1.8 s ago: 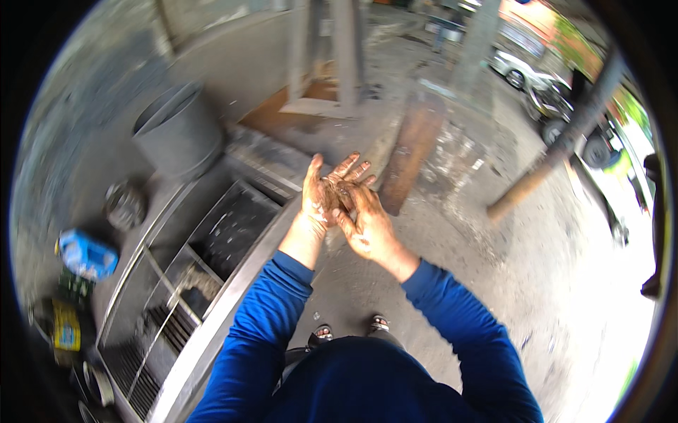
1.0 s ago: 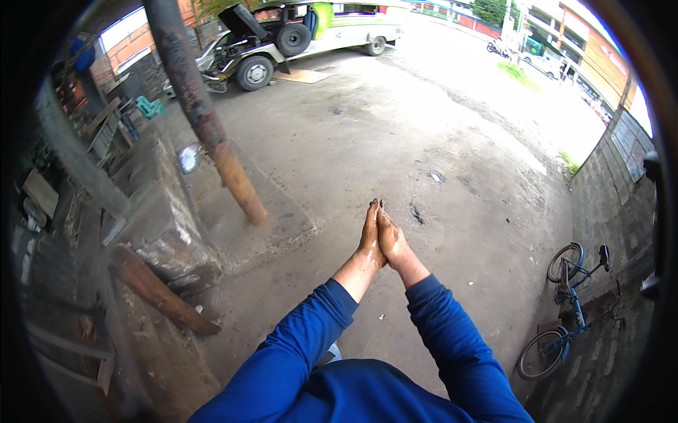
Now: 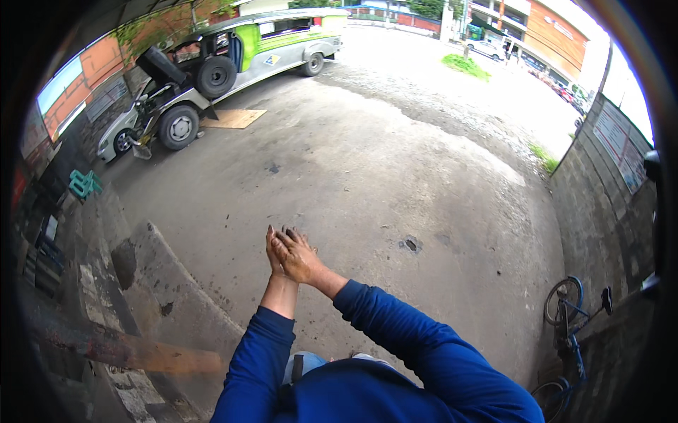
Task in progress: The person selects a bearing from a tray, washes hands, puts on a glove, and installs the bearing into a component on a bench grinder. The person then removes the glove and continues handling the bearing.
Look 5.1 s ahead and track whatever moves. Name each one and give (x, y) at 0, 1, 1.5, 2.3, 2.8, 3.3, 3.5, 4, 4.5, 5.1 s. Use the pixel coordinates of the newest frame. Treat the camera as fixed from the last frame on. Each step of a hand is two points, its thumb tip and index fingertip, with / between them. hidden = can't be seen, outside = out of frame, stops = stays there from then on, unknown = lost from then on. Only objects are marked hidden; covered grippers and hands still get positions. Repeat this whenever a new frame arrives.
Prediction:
left hand: (273, 233)/(296, 213) (177, 281)/(180, 290) (176, 258)/(179, 264) (146, 229)/(149, 231) (113, 222)/(115, 225) (100, 225)/(101, 227) (94, 227)/(96, 228) (64, 244)/(66, 247) (47, 240)/(49, 242) (26, 270)/(28, 272)
right hand: (277, 239)/(281, 225) (272, 194)/(272, 191) (231, 180)/(239, 178) (188, 166)/(190, 167) (137, 169)/(140, 169) (114, 194)/(117, 193) (89, 208)/(90, 209) (81, 203)/(81, 207) (52, 222)/(54, 225) (34, 229)/(35, 229)

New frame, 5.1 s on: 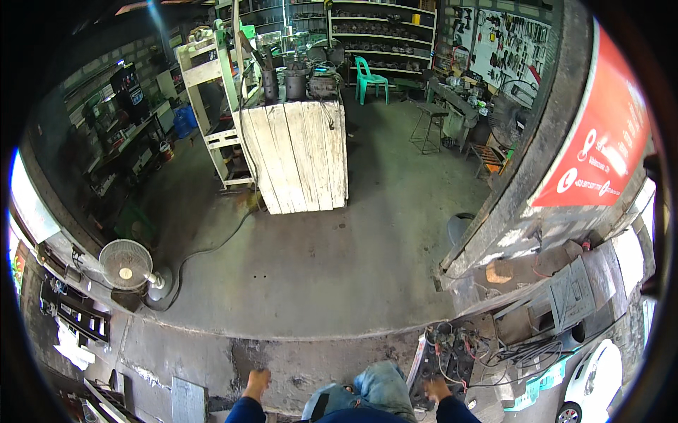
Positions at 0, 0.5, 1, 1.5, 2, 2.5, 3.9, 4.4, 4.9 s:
left hand: (272, 376)/(272, 375) (276, 335)/(279, 334) (293, 238)/(296, 235) (370, 149)/(369, 154) (359, 116)/(358, 119) (356, 115)/(355, 117) (323, 57)/(316, 56) (327, 50)/(323, 50) (337, 48)/(333, 47)
right hand: (420, 392)/(421, 392) (427, 346)/(430, 347) (433, 189)/(432, 195) (449, 239)/(448, 245) (442, 144)/(444, 149) (440, 140)/(442, 142) (385, 78)/(386, 79) (328, 50)/(328, 50) (325, 44)/(323, 45)

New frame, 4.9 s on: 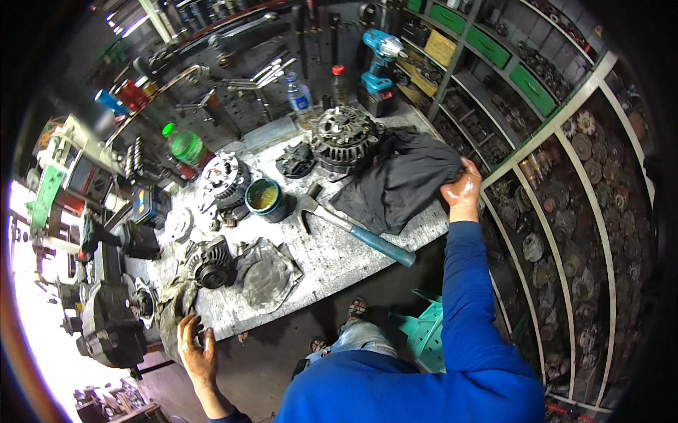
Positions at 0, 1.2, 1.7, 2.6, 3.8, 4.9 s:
dark grey cloth: (403, 178) (208, 390) (200, 387) (207, 387) (220, 415) outside
left hand: (208, 331)/(198, 317) (215, 347)/(207, 342) (194, 378)/(178, 367) (181, 377)/(168, 374) (219, 384)/(191, 382) (248, 410)/(237, 407)
right hand: (459, 156)/(446, 148) (271, 395)/(262, 371) (241, 367)/(236, 362) (150, 395)/(131, 365) (189, 293)/(160, 318) (210, 408)/(225, 410)

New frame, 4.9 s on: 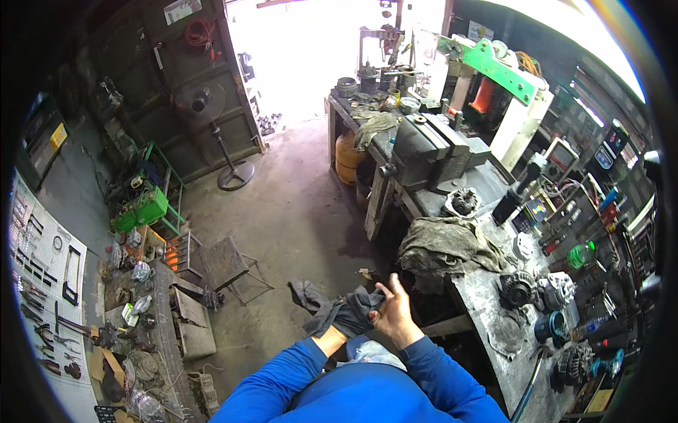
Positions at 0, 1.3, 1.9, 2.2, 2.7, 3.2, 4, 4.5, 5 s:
dark grey cloth: (341, 311) (258, 253) (260, 247) (244, 207) (252, 205) (240, 220) (263, 234) (218, 221) (226, 223)
left hand: (381, 313)/(380, 299) (274, 250)/(269, 240) (272, 256)/(276, 246) (265, 210)/(256, 181) (248, 192)/(248, 185) (244, 197)/(243, 203) (281, 235)/(283, 235) (252, 225)/(270, 205) (247, 234)/(259, 211)
right hand: (395, 275)/(371, 281) (265, 245)/(265, 213) (287, 265)/(281, 256) (252, 207)/(265, 178) (245, 203)/(246, 196) (251, 214)/(255, 203) (278, 266)/(273, 265) (255, 268)/(241, 266) (269, 267)/(247, 265)

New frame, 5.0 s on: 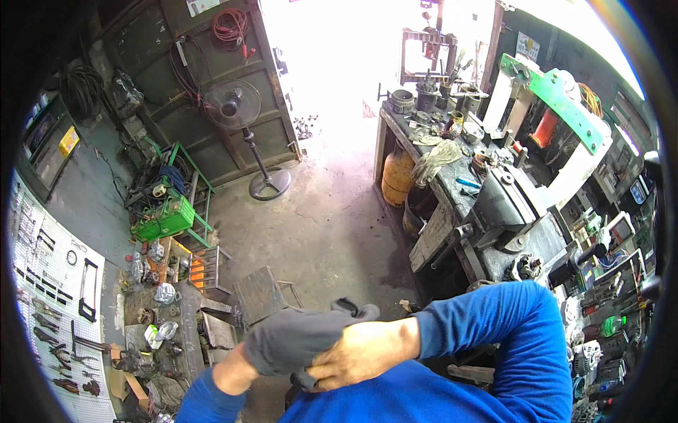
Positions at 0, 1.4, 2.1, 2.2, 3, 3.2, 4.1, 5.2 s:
dark grey cloth: (297, 339) (303, 309) (314, 318) (309, 311) (311, 311) (313, 301) (324, 282) (303, 283)
left hand: (326, 354)/(341, 326) (317, 294)/(316, 292) (338, 327)/(337, 311) (331, 312)/(326, 297) (332, 308)/(324, 303) (338, 303)/(337, 289) (357, 270)/(332, 245) (323, 263)/(327, 259)
right hand: (352, 387)/(325, 384) (354, 259)/(348, 250) (319, 345)/(306, 310) (321, 325)/(314, 287) (330, 334)/(324, 288) (335, 308)/(325, 316) (313, 277)/(309, 261) (323, 279)/(323, 256)

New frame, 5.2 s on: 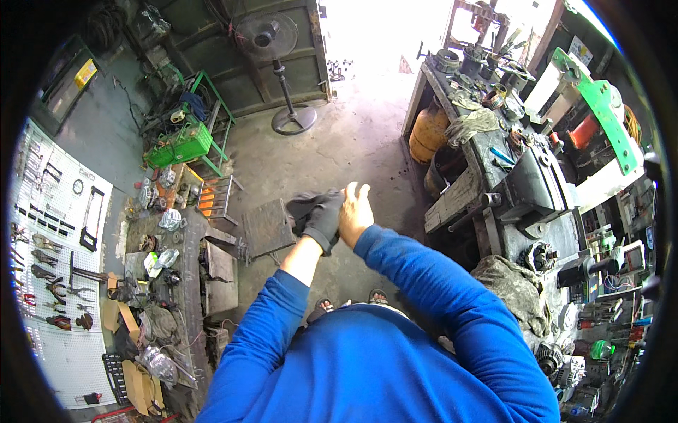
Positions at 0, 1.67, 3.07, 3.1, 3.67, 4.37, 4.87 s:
dark grey cloth: (319, 217) (348, 201) (358, 220) (358, 218) (372, 217) (331, 234) (327, 243)
left hand: (345, 199)/(349, 196) (342, 218)/(350, 205) (389, 222)/(363, 153) (382, 213)/(352, 148) (262, 175)/(308, 158) (285, 189)/(312, 189) (313, 198)/(331, 195)
right hand: (341, 216)/(344, 192) (318, 208)/(314, 188) (357, 213)/(352, 176) (339, 201)/(335, 181) (343, 218)/(351, 191) (308, 235)/(312, 222) (312, 225)/(319, 222)

